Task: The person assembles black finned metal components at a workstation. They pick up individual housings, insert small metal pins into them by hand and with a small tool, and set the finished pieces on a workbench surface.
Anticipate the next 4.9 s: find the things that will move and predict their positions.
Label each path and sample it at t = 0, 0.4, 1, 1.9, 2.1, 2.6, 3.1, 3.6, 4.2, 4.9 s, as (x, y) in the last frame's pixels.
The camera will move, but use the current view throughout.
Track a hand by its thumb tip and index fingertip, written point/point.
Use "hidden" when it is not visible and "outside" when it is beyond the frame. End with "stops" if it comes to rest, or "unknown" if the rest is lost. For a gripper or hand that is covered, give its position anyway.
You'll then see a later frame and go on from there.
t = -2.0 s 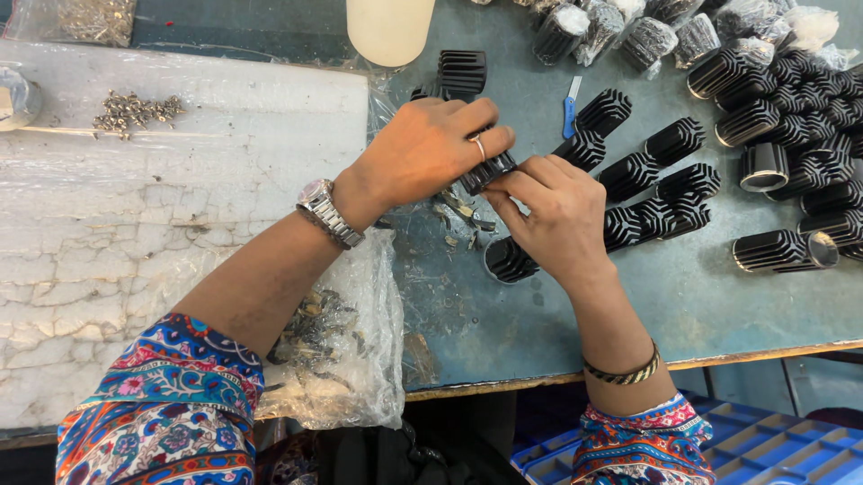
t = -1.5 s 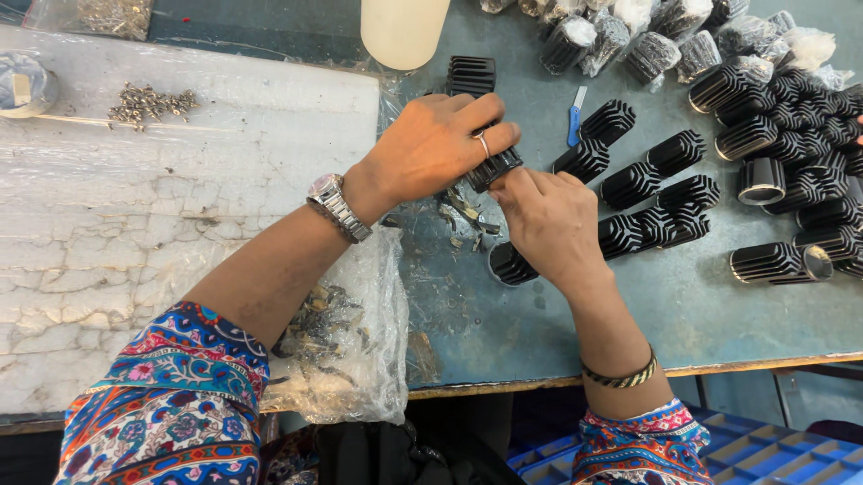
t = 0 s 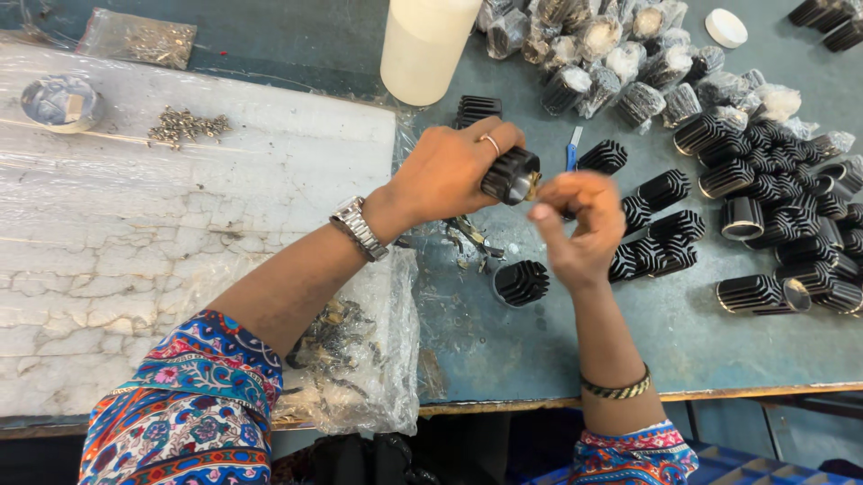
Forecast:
black finned metal housing: (510, 175) (519, 185) (506, 183) (504, 182) (506, 187) (505, 199) (489, 204) (470, 198) (483, 168) (495, 194)
left hand: (509, 190)/(512, 146) (505, 200)/(532, 143) (499, 204)/(518, 154) (503, 200)/(514, 157) (506, 211)/(518, 166) (503, 230)/(505, 181) (493, 240)/(475, 207) (472, 231)/(457, 215) (483, 209)/(498, 167) (502, 208)/(499, 172)
right hand: (538, 201)/(561, 184) (533, 186)/(540, 169) (544, 187)/(538, 167) (542, 187)/(543, 170) (533, 196)/(531, 175) (524, 200)/(522, 191) (524, 207)/(527, 201) (584, 179)/(578, 163) (492, 229)/(497, 211) (516, 195)/(509, 179)

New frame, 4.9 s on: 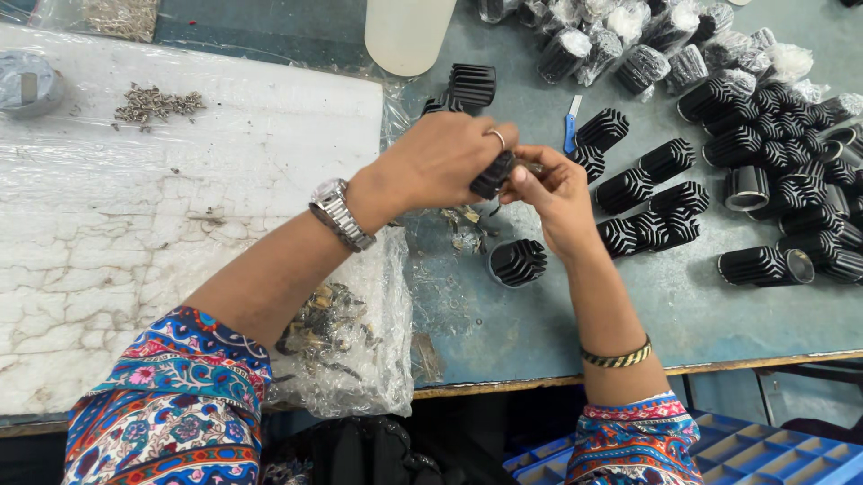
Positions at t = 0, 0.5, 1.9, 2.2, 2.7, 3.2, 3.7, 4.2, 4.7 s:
black finned metal housing: (492, 172) (482, 161) (478, 137) (487, 146) (488, 150) (485, 152) (493, 155) (497, 155) (501, 162)
left hand: (499, 187)/(496, 149) (480, 167)/(489, 136) (479, 145)/(488, 104) (489, 144)/(500, 110) (486, 144)/(497, 115) (478, 160)/(496, 124) (479, 170)/(509, 136) (487, 177)/(516, 137) (485, 181)/(521, 138)
right hand: (514, 173)/(506, 156) (528, 168)/(526, 158) (503, 179)/(499, 167) (495, 193)/(493, 167) (509, 166)/(509, 157) (496, 190)/(497, 162) (480, 194)/(483, 167) (482, 194)/(485, 175) (486, 190)/(498, 183)

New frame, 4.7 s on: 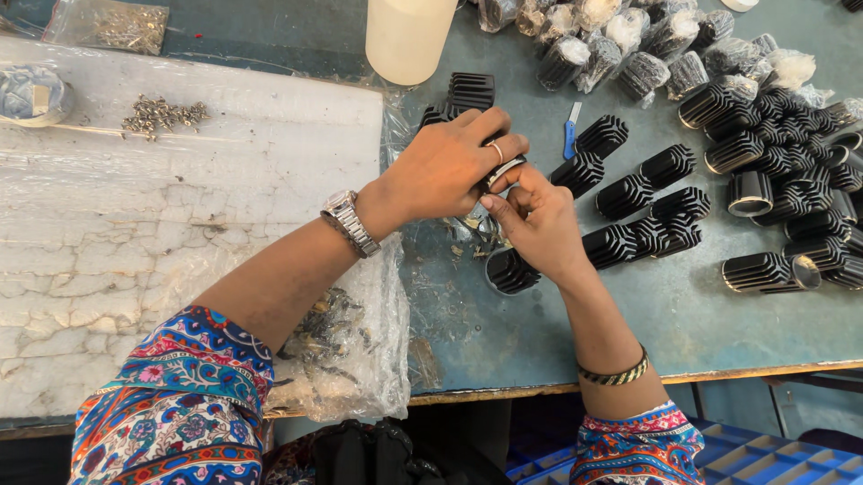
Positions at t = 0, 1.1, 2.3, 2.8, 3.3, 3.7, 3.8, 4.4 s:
black finned metal housing: (500, 170) (490, 152) (497, 152) (486, 144) (494, 162) (506, 182) stops
left hand: (485, 188)/(520, 146) (496, 183)/(490, 123) (513, 182)/(490, 128) (485, 163)/(493, 118) (481, 183)/(499, 138) (506, 206)/(502, 160) (506, 208)/(501, 162) (501, 211)/(497, 162)
right hand: (486, 197)/(498, 190) (499, 183)/(512, 183) (500, 178)/(516, 176) (513, 184)/(519, 173) (520, 168)/(525, 146) (530, 168)/(528, 152) (533, 167)/(528, 150) (537, 164)/(528, 156)

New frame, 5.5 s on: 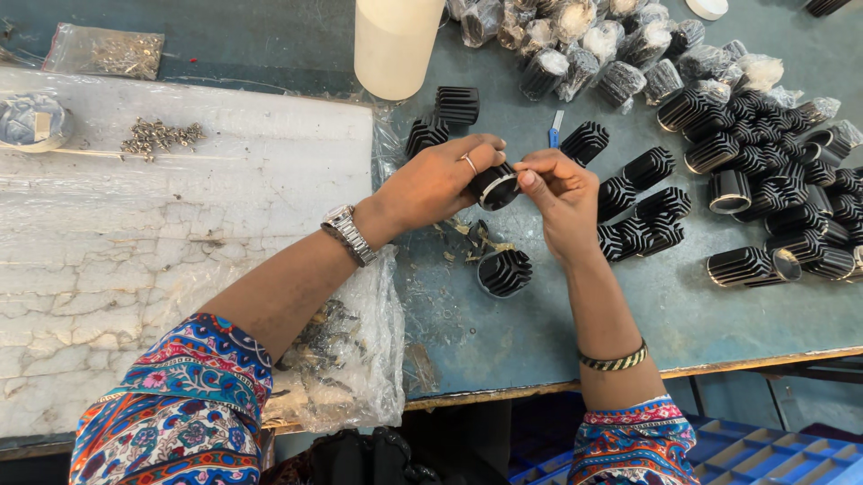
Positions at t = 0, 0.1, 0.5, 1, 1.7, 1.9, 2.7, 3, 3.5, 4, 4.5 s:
black finned metal housing: (495, 185) (494, 184) (487, 172) (484, 173) (483, 170) (484, 168) (481, 168) (480, 170) (475, 170) (473, 163) (474, 161)
black finned metal housing: (504, 272) (504, 272) (504, 272) (504, 272) (504, 272) (504, 272) (504, 272) (504, 272) (504, 272) (504, 272) (513, 256)
left hand: (479, 196)/(496, 158) (479, 195)/(494, 156) (480, 192)/(485, 146) (472, 190)/(483, 151) (475, 189)/(488, 144) (467, 186)/(491, 144) (466, 183)/(489, 145) (471, 188)/(491, 150) (467, 186)/(485, 150) (467, 180)/(469, 133) (467, 179)/(471, 136)
right hand: (522, 176)/(519, 169) (526, 170)/(520, 166) (556, 151)/(542, 154) (510, 178)/(506, 163) (524, 168)/(523, 169) (518, 182)/(515, 180) (485, 204)/(482, 186) (480, 207)/(486, 195) (475, 207)/(487, 192) (509, 301)/(488, 232) (524, 277)/(506, 241)

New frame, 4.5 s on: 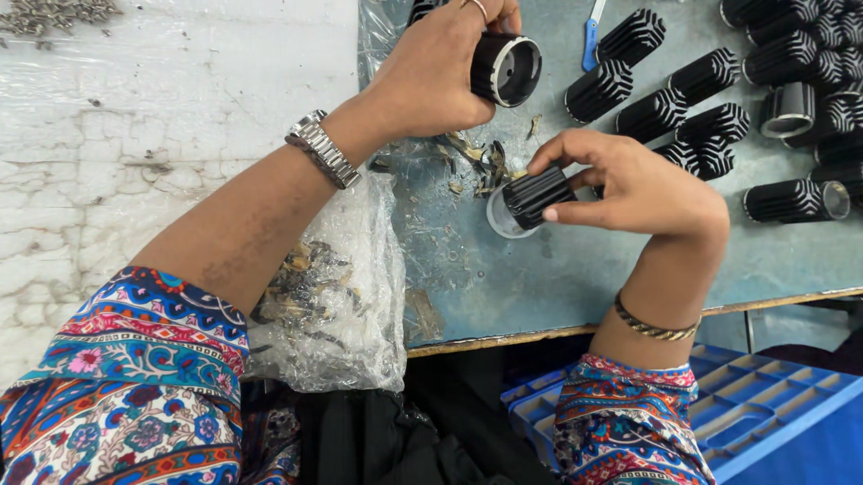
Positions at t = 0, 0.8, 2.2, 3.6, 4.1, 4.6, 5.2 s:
black finned metal housing: (504, 69) (506, 70) (492, 31) (493, 30) (501, 57) (518, 83) (514, 85)
black finned metal housing: (537, 195) (561, 181) (527, 113) (571, 145) (524, 213) (525, 204) (525, 204)
left hand: (491, 93)/(506, 32) (494, 93)/(502, 30) (495, 75)/(482, 4) (501, 76)/(481, 17) (499, 89)/(493, 29) (492, 98)/(533, 47) (496, 110)/(529, 49)
right hand: (549, 222)/(532, 177) (576, 181)/(544, 132) (525, 229)/(530, 222) (545, 163)/(583, 111) (514, 233)/(552, 209) (545, 127)/(546, 111) (561, 113)/(569, 90)

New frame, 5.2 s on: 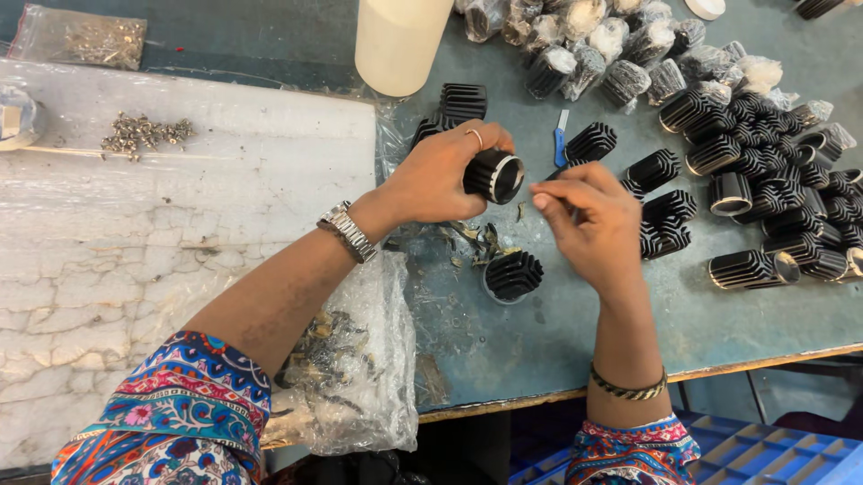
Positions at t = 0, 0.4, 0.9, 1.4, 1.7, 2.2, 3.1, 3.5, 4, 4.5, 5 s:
black finned metal housing: (494, 176) (494, 175) (496, 180) (495, 183) (496, 174) (502, 198) (511, 211) (514, 211) stops
left hand: (480, 196)/(503, 150) (476, 195)/(503, 152) (479, 191)/(508, 158) (487, 197)/(510, 162) (490, 188)/(506, 142) (493, 189)/(512, 166) (505, 218)/(519, 179) (505, 212)/(519, 181) (503, 216)/(523, 182) (505, 225)/(525, 179) (506, 211)/(526, 185)
right hand: (533, 197)/(537, 180) (500, 219)/(501, 186) (490, 214)/(494, 193) (491, 210)/(503, 200) (534, 187)/(534, 179) (508, 200)/(517, 183) (505, 205)/(510, 187) (513, 203)/(511, 181) (505, 203)/(513, 186) (508, 205)/(508, 177) (502, 204)/(511, 184)

